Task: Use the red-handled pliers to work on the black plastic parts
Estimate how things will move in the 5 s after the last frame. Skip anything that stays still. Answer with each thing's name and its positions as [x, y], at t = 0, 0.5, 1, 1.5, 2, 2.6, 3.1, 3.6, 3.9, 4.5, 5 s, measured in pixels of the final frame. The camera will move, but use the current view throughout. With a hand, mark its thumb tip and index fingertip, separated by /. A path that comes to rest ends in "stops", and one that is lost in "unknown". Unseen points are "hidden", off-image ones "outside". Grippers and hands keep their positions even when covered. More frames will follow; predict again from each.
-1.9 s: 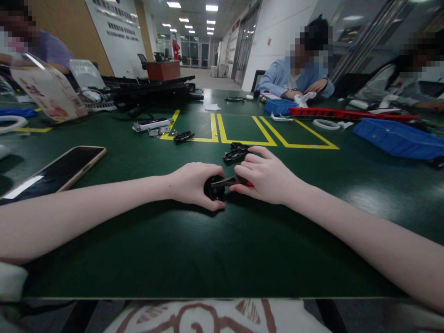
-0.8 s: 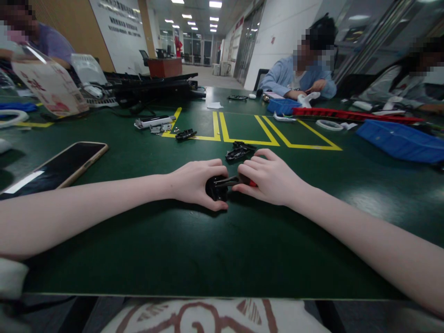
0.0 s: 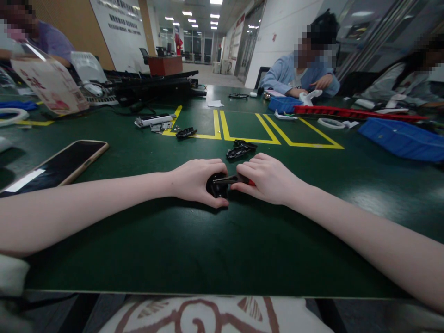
left hand: [226, 203]/[224, 181] [226, 204]/[225, 180] [226, 205]/[222, 183] [225, 206]/[222, 184] [225, 207]/[222, 185] [225, 207]/[222, 185] [225, 206]/[223, 185] [225, 207]/[223, 185] [227, 205]/[224, 184] [229, 212]/[225, 177] [217, 201]/[219, 185]
right hand: [229, 185]/[241, 181] [229, 186]/[242, 182] [231, 185]/[243, 181] [230, 186]/[243, 181] [236, 182]/[247, 176] [226, 187]/[236, 180] [228, 180]/[236, 183] [230, 178]/[233, 179] [229, 178]/[232, 179] [230, 180]/[236, 179] [242, 185]/[243, 181]

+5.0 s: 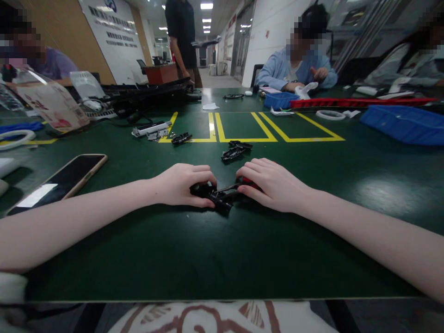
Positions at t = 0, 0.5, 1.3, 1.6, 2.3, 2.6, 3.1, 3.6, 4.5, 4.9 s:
red-handled needle-nose pliers: [243, 184] [252, 183] [258, 179] [262, 169] [251, 188] [251, 189] [253, 187] [253, 189] [256, 188] [259, 186]
black plastic part: [211, 196] [206, 191] [207, 193] [209, 190] [207, 193] [207, 191] [211, 187] [212, 189] [215, 189] [216, 191]
left hand: [213, 204]/[214, 188] [202, 196]/[197, 187] [207, 199]/[210, 183] [211, 197]/[204, 186] [208, 199]/[199, 191] [209, 199]/[202, 189] [212, 192]/[212, 182] [222, 200]/[220, 189] [226, 199]/[222, 190] [228, 200]/[220, 192]
right hand: [236, 187]/[238, 183] [244, 184]/[245, 178] [265, 188]/[258, 169] [264, 179]/[259, 164] [249, 200]/[250, 179] [251, 199]/[250, 179] [252, 197]/[251, 178] [251, 199]/[250, 181] [254, 198]/[252, 179] [258, 197]/[254, 177]

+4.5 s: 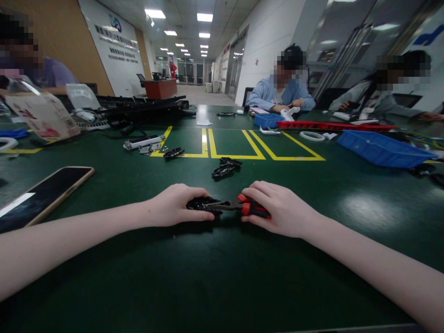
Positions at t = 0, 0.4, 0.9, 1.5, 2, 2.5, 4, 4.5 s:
black plastic part: [204, 206] [205, 208] [204, 212] [204, 214] [205, 219] [206, 219] [203, 210] [203, 210]
left hand: [214, 218]/[210, 207] [215, 218]/[209, 209] [214, 223]/[202, 213] [211, 230]/[203, 214] [208, 243]/[206, 216] [209, 240]/[208, 215] [215, 222]/[203, 209] [214, 221]/[203, 208]

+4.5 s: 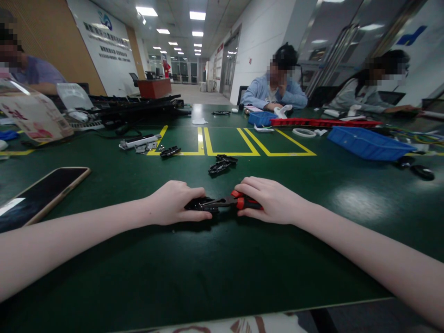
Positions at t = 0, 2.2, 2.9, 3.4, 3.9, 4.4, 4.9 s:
red-handled needle-nose pliers: [239, 200] [269, 197] [269, 197] [269, 197] [269, 197] [256, 192] [232, 185]
left hand: [212, 215]/[201, 204] [208, 209]/[200, 199] [210, 208]/[202, 198] [209, 208]/[202, 198] [208, 206]/[200, 198] [207, 207]/[194, 201] [205, 206]/[188, 205]

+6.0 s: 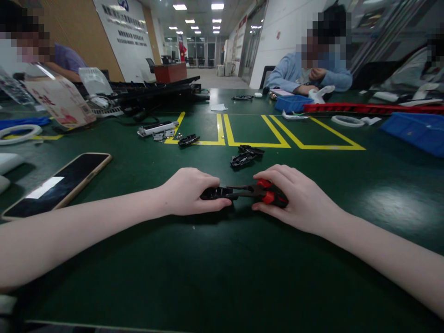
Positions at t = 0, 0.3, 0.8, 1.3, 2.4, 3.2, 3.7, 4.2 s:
red-handled needle-nose pliers: [265, 192] [262, 194] [263, 196] [263, 196] [248, 176] [251, 178] [252, 178] [254, 177]
black plastic part: [216, 194] [217, 194] [218, 193] [219, 192] [213, 177] stops
left hand: [229, 201]/[210, 198] [229, 202]/[209, 197] [230, 202]/[211, 195] [231, 201]/[211, 193] [223, 182]/[207, 179] [223, 186]/[209, 180] stops
right hand: [255, 205]/[253, 180] [253, 204]/[247, 181] [252, 205]/[248, 187] [254, 204]/[252, 192] [243, 185]/[241, 176] [244, 185]/[236, 167] [247, 184]/[238, 168] [247, 184]/[241, 169]

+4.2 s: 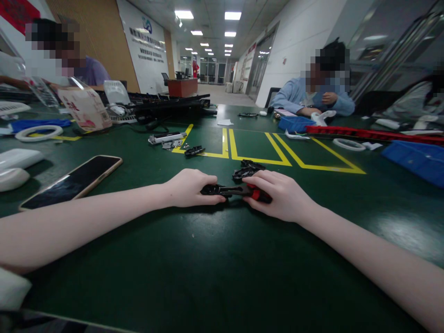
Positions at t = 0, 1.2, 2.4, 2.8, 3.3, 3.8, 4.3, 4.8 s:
right hand: [246, 198]/[242, 183] [247, 197]/[245, 190] [250, 195]/[249, 188] [248, 199]/[247, 191] [250, 197]/[249, 190] [248, 198]/[246, 191] [250, 197]/[249, 190] [249, 200]/[245, 188]

